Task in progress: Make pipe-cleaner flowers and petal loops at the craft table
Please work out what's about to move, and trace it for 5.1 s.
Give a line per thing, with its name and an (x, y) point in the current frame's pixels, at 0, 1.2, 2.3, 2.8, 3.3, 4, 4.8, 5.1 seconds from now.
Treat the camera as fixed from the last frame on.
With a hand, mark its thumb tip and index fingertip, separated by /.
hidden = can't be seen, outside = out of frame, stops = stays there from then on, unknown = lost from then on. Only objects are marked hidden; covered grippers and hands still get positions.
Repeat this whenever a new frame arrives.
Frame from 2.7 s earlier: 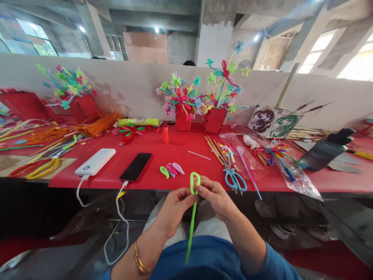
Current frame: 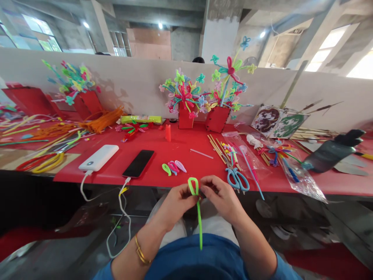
neon green pipe cleaner: (198, 199) (201, 200) (191, 192) (190, 189) (186, 185) stops
left hand: (202, 197)/(202, 196) (203, 199)/(199, 203) (193, 189)/(193, 191) (192, 188)/(191, 190) (193, 188)/(193, 187) (190, 188)/(192, 189) (195, 190)/(196, 186) (192, 188)/(192, 185)
right hand: (200, 190)/(198, 186) (202, 184)/(203, 191) (195, 198)/(194, 199) (197, 199)/(194, 200) (197, 192)/(191, 188) (198, 192)/(195, 194) (196, 192)/(195, 197) (195, 193)/(192, 196)

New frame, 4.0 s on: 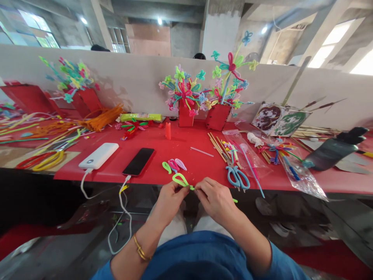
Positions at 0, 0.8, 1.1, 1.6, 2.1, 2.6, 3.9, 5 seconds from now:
neon green pipe cleaner: (186, 184) (186, 184) (185, 182) (185, 186) (190, 192) (193, 195) (194, 188) (195, 190)
left hand: (191, 186)/(192, 187) (195, 188)/(196, 184) (193, 185)/(193, 182) (193, 192)/(193, 188) (196, 203)/(193, 204) (195, 207)/(196, 205) (197, 199)/(199, 203) (200, 199)/(202, 204)
right hand: (199, 189)/(195, 192) (197, 190)/(196, 195) (195, 191)/(192, 194) (199, 188)/(195, 188) (198, 188)/(193, 188) (197, 192)/(193, 187) (194, 183)/(192, 186) (197, 183)/(196, 185)

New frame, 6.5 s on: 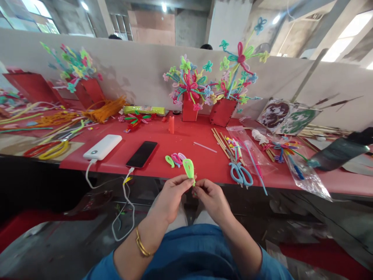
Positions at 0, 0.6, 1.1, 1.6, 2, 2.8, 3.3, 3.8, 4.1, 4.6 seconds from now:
neon green pipe cleaner: (189, 170) (190, 172) (196, 179) (200, 180) (201, 181) (198, 178) (195, 177) (194, 176) (192, 174) (188, 172)
left hand: (195, 180)/(196, 180) (196, 182)/(200, 180) (199, 188)/(202, 191) (199, 184)/(202, 189) (202, 185)/(202, 192) (200, 186)/(203, 189) (200, 186)/(202, 189) (198, 185)/(201, 185) (198, 183)/(200, 181) (195, 180)/(195, 182)
right hand: (195, 187)/(194, 190) (197, 186)/(197, 192) (198, 178)/(197, 175) (200, 174)/(202, 171) (202, 172)/(207, 169) (199, 176)/(200, 178) (196, 173)/(197, 173) (196, 179)/(196, 182) (199, 175)/(198, 178) (195, 180)/(195, 187)

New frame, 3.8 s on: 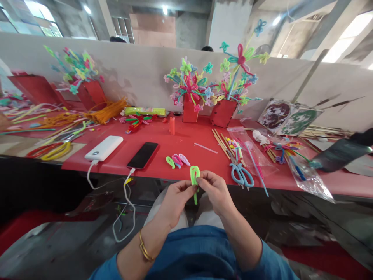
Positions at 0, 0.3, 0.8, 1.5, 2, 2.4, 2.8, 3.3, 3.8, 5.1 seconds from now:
neon green pipe cleaner: (195, 177) (193, 174) (188, 172) (190, 174) (184, 172) (188, 176) (184, 172) (186, 172) stops
left hand: (198, 186)/(202, 185) (198, 183)/(201, 182) (195, 181)/(195, 183) (199, 182)/(201, 178) (193, 178)/(190, 181) (197, 186)/(198, 184) (193, 179)/(192, 178) (197, 179)/(196, 179) (195, 181)/(195, 177) (195, 180)/(194, 180)
right hand: (197, 179)/(197, 182) (200, 176)/(199, 179) (196, 180)/(196, 187) (197, 184)/(195, 189) (197, 188)/(191, 185) (198, 184)/(198, 191) (202, 182)/(202, 180) (201, 181)/(198, 181) (196, 180)/(197, 188) (198, 181)/(196, 184)

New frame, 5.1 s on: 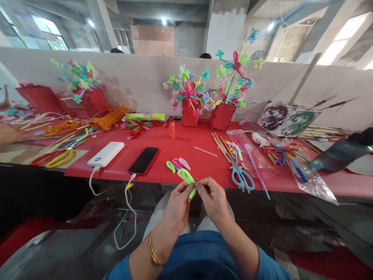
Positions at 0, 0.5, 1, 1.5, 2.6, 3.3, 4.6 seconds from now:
neon green pipe cleaner: (186, 177) (186, 175) (188, 177) (184, 173) (192, 179) (202, 185) (203, 188)
left hand: (195, 184)/(194, 184) (195, 183)/(192, 185) (197, 184)/(197, 183) (194, 179)/(194, 177) (197, 188)/(195, 187) (202, 193)/(201, 193) (203, 198)/(204, 203)
right hand: (198, 184)/(196, 188) (197, 190)/(191, 192) (198, 181)/(198, 185) (200, 185)/(197, 181) (197, 191)/(193, 192) (201, 191)/(201, 191) (204, 176)/(205, 183)

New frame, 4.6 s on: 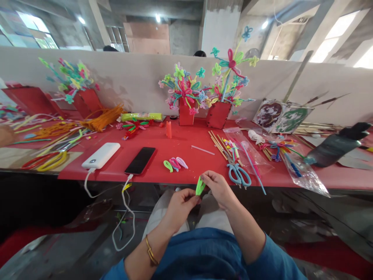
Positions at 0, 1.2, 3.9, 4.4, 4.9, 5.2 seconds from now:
neon green pipe cleaner: (200, 186) (199, 172) (183, 155) stops
left hand: (200, 196)/(201, 201) (194, 202)/(194, 210) (179, 201)/(178, 213) unknown
right hand: (201, 174)/(202, 182) (198, 177)/(197, 182) (231, 163)/(227, 161) (257, 169)/(257, 171) (263, 182)/(261, 178) (274, 189)/(268, 185)

